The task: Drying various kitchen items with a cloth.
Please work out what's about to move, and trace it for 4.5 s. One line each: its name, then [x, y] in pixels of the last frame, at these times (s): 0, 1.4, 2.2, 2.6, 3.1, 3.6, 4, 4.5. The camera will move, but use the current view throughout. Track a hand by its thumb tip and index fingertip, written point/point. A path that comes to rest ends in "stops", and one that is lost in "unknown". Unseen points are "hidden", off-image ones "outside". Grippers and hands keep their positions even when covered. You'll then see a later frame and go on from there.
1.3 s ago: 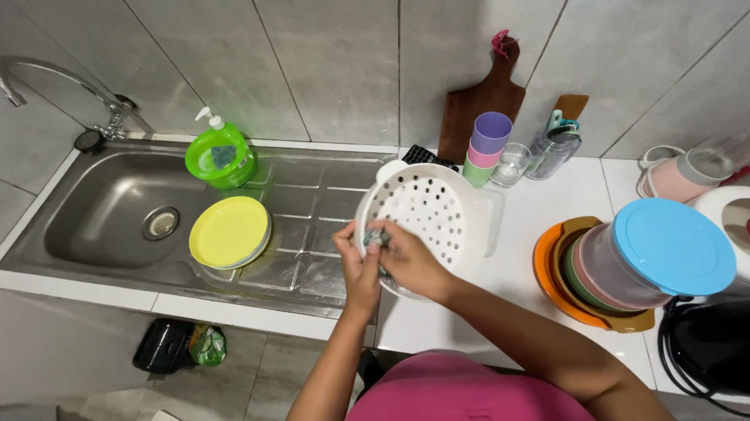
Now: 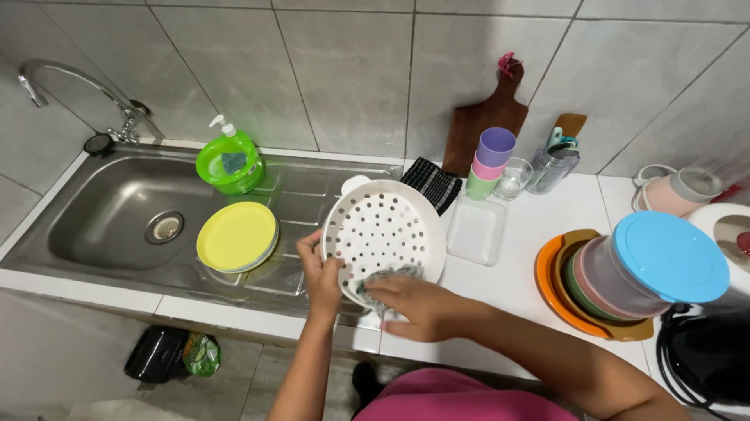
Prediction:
white perforated colander: [383, 240] [381, 245] [351, 215] [371, 221] [376, 222] [366, 236] [372, 235] [360, 209]
grey-green patterned cloth: [384, 284] [384, 213] [351, 242] [362, 224] [409, 169] [374, 184] [388, 189] [374, 222]
left hand: [337, 259]/[322, 234] [339, 249]/[346, 241] [299, 235]/[313, 222] [320, 232]/[338, 224] [350, 233]/[367, 229] [372, 243]/[363, 260] [356, 244]/[362, 248] [319, 224]/[331, 213]
right hand: [387, 323]/[365, 295] [375, 236]/[373, 205] [366, 263]/[352, 223] [374, 240]/[356, 194] [406, 171]/[398, 149] [379, 194]/[371, 168] [396, 194]/[379, 173] [377, 240]/[373, 202]

